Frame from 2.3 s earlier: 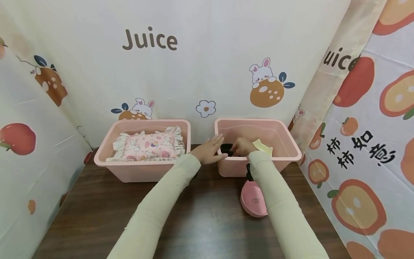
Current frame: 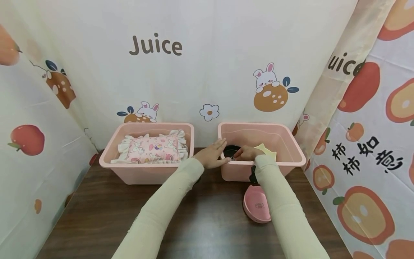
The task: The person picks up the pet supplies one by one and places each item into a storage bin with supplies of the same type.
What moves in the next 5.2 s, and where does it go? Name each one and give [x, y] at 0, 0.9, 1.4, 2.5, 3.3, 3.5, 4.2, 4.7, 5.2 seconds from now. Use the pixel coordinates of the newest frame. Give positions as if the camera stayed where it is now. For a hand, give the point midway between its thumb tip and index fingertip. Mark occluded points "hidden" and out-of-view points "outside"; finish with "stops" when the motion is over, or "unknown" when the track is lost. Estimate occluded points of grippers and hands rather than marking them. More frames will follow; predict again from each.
right hand: [235, 159] [234, 155] [245, 160] [252, 214] [247, 214] [247, 213] [248, 214] [250, 217] [252, 219]

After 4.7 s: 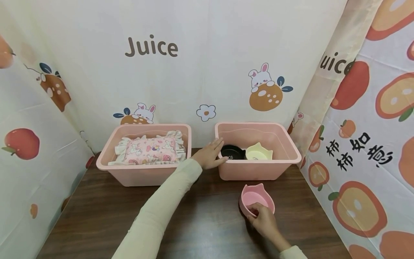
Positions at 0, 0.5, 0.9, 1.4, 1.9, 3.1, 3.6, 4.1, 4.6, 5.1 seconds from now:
pink cat-ear pet bowl: [257, 200] [253, 202] [254, 200] [256, 185] [258, 164] [242, 134] [234, 142] [230, 147] stops
right hand: [249, 215] [250, 217] [252, 218] [256, 206] [257, 183] [239, 146] [233, 153] [233, 156] stops

